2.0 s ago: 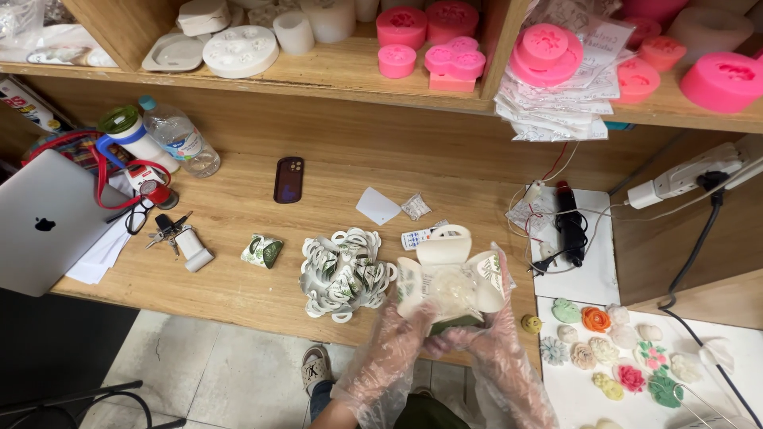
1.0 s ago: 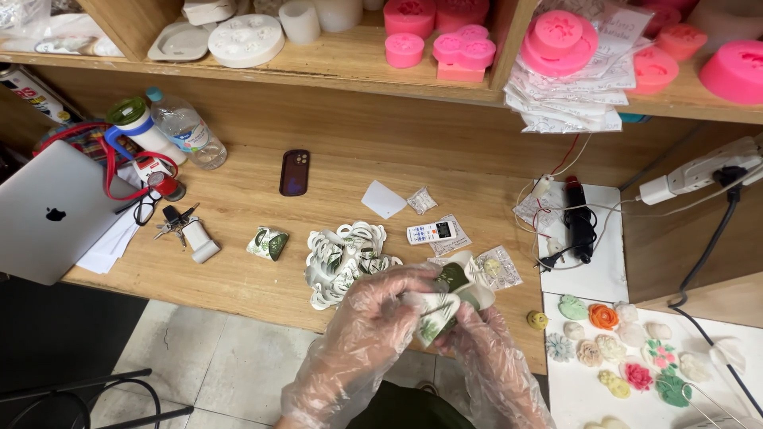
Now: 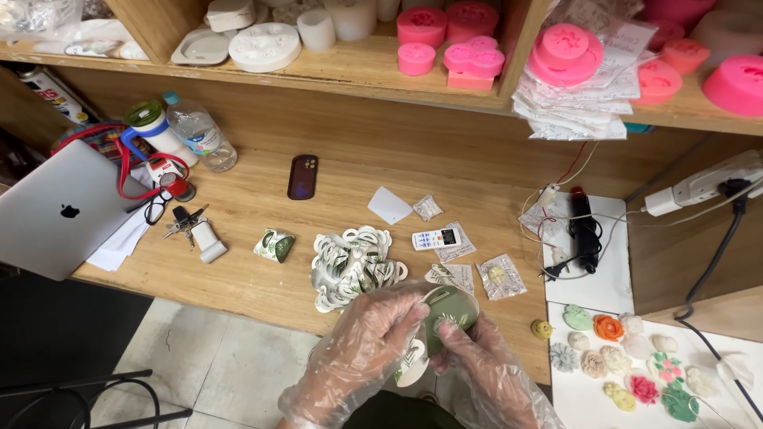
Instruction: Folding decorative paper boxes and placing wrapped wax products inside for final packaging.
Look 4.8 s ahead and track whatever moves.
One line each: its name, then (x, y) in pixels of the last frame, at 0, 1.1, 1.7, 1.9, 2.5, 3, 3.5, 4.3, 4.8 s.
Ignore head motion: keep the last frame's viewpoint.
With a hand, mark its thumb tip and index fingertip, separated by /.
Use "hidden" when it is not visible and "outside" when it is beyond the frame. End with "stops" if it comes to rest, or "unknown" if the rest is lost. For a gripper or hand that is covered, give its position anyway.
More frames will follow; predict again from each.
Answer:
green and white leaf-print paper box: (446, 317) (454, 316) (455, 313) (457, 313) (460, 325) (458, 315) (456, 299) (444, 300) (452, 300)
left hand: (427, 307)/(433, 292) (431, 312)/(452, 289) (434, 321)/(450, 298) (440, 324)/(449, 303) (442, 305)/(428, 315) (455, 338)/(439, 294) (466, 329)/(432, 274) (426, 297)/(427, 253) (438, 291)/(451, 266)
right hand: (445, 321)/(435, 306) (480, 323)/(471, 275) (464, 323)/(468, 314) (464, 323)/(466, 316) (476, 317)/(468, 305) (488, 303)/(471, 289) (483, 306)/(484, 297) (461, 310)/(454, 295) (460, 311)/(462, 306)

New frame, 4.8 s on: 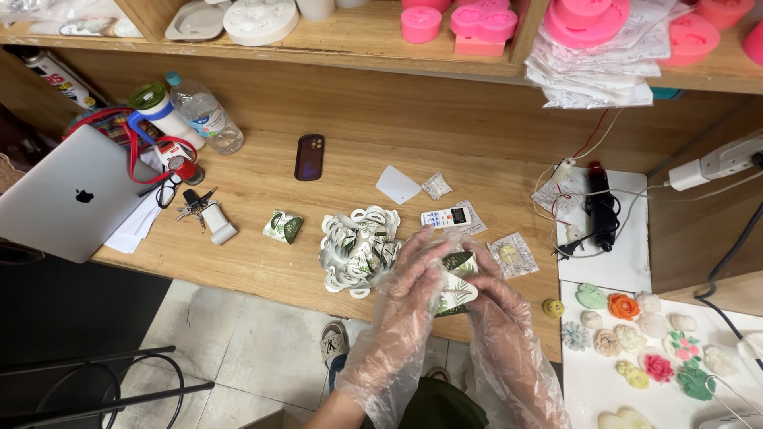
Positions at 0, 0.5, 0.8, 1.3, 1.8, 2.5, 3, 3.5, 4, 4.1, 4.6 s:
green and white leaf-print paper box: (454, 284) (435, 281) (418, 280) (424, 283) (442, 283) (385, 285) (290, 246) (239, 200) (248, 202) stops
left hand: (439, 275)/(452, 249) (423, 262)/(427, 249) (395, 253)/(406, 247) (404, 251)/(409, 251) (431, 257)/(430, 247) (369, 271)/(370, 259) (275, 241)/(274, 235) (227, 198)/(230, 196) (260, 239)/(263, 229) (270, 258)/(275, 247) (337, 247)/(342, 226)
right hand: (463, 294)/(465, 289) (448, 287)/(443, 272) (436, 283)/(432, 270) (451, 279)/(439, 269) (465, 272)/(466, 261) (398, 274)/(392, 263) (356, 252)/(358, 245) (390, 307)/(392, 306) (316, 297)/(318, 296) (314, 280)/(316, 276) (350, 248)/(360, 235)

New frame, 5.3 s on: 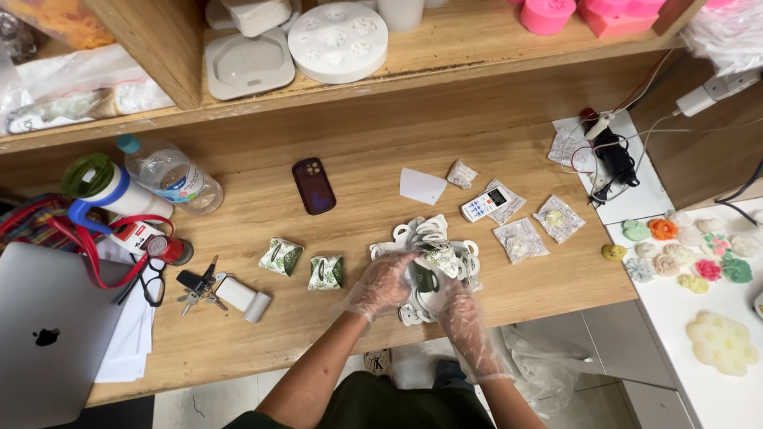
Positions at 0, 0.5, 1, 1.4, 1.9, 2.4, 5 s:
green and white leaf-print paper box: (432, 269) (429, 269) (428, 274) (432, 266) (430, 265) (445, 269) (470, 349)
left hand: (410, 283)/(417, 251) (436, 278)/(411, 268) (435, 278)/(411, 263) (442, 289)/(422, 255) (431, 288)/(418, 246) (417, 276)/(408, 257) (443, 353)/(435, 340)
right hand: (447, 294)/(445, 288) (441, 290)/(440, 283) (443, 288)/(437, 289) (447, 282)/(439, 279) (439, 280)/(437, 281) (471, 269)/(460, 262) (529, 262)/(524, 247)

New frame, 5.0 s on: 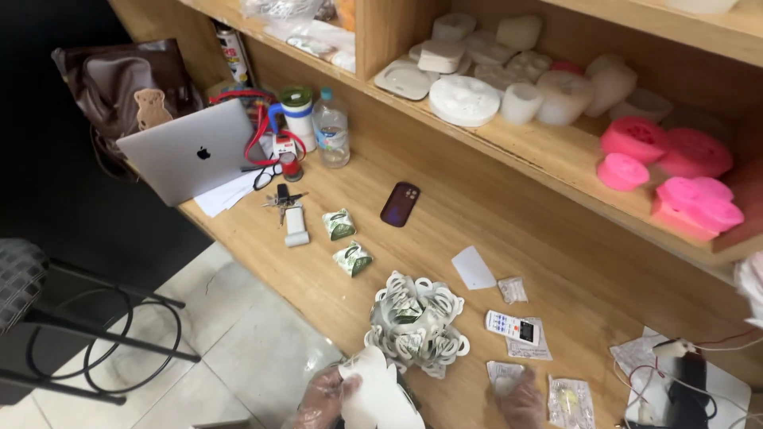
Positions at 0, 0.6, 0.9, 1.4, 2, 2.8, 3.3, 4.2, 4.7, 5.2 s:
green and white leaf-print paper box: (379, 396) (506, 393) (530, 393) stops
white wax piece in printed clear wrapper: (508, 380) outside outside (449, 375) (501, 396) (476, 390) (407, 356) (458, 376) (499, 370) (495, 408)
left hand: (359, 377)/(364, 366) (483, 373)/(481, 379) (490, 383)/(481, 385) (437, 355)/(438, 358) (510, 387)/(517, 389) (460, 399)/(467, 387) unknown
right hand: (506, 416)/(515, 400) outside outside (452, 393)/(456, 372) (548, 391)/(537, 384) (531, 383)/(516, 373) (432, 388)/(422, 369) (465, 385)/(472, 357) (483, 384)/(481, 379) (492, 420)/(477, 413)

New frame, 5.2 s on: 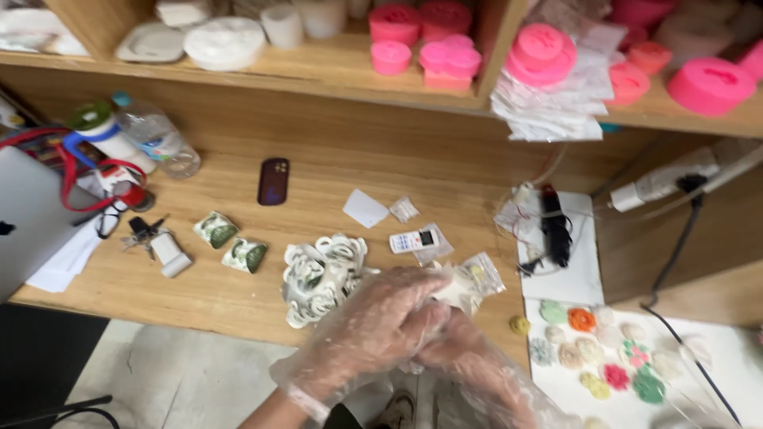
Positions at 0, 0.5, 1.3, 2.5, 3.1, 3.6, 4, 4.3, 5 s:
green and white leaf-print paper box: (459, 290) (459, 290) (459, 290) (457, 294) (362, 311) (390, 320) (382, 321) (394, 327) (415, 322)
white wax piece in printed clear wrapper: (415, 311) (427, 347) (435, 317) (477, 380) (367, 305) (392, 324) (391, 316) hidden hidden
left hand: (434, 301)/(435, 272) (449, 312)/(432, 325) (443, 305)/(445, 280) (427, 274)/(430, 270) (347, 303)/(361, 279) (379, 318)/(392, 309) (373, 309)/(378, 298) (378, 309)/(376, 279) (404, 323)/(396, 279)
right hand: (413, 323)/(405, 325) (425, 386)/(420, 336) (449, 312)/(441, 306) (477, 377)/(481, 365) (373, 311)/(374, 283) (372, 345)/(386, 278) (416, 342)/(412, 320) (386, 347)/(410, 275) (434, 310)/(437, 293)

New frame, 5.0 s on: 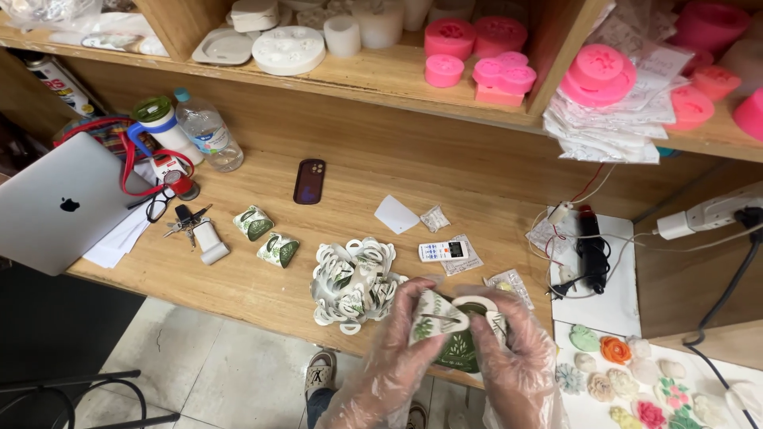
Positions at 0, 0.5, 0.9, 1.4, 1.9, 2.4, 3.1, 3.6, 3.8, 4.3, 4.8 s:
green and white leaf-print paper box: (455, 331) (437, 324) (440, 309) (452, 318) (446, 322) (444, 323) (457, 329) (457, 334) (459, 334) (462, 331) (466, 329)
left hand: (443, 332)/(436, 288) (441, 316)/(430, 289) (447, 301)/(432, 279) (453, 309)/(444, 284) (428, 297)/(437, 290) (426, 301)/(435, 287) (441, 297)/(462, 271) (437, 302)/(458, 277) (436, 297)/(455, 278) (441, 294)/(457, 279) (447, 294)/(463, 278)
right hand: (473, 324)/(477, 307) (516, 304)/(525, 276) (470, 323)/(501, 275) (476, 314)/(469, 294) (470, 312)/(465, 292) (464, 313)/(458, 298) (473, 325)/(465, 301) (469, 329)/(463, 310) (476, 329)/(487, 310) (478, 326)/(494, 323) (489, 325)/(495, 326)

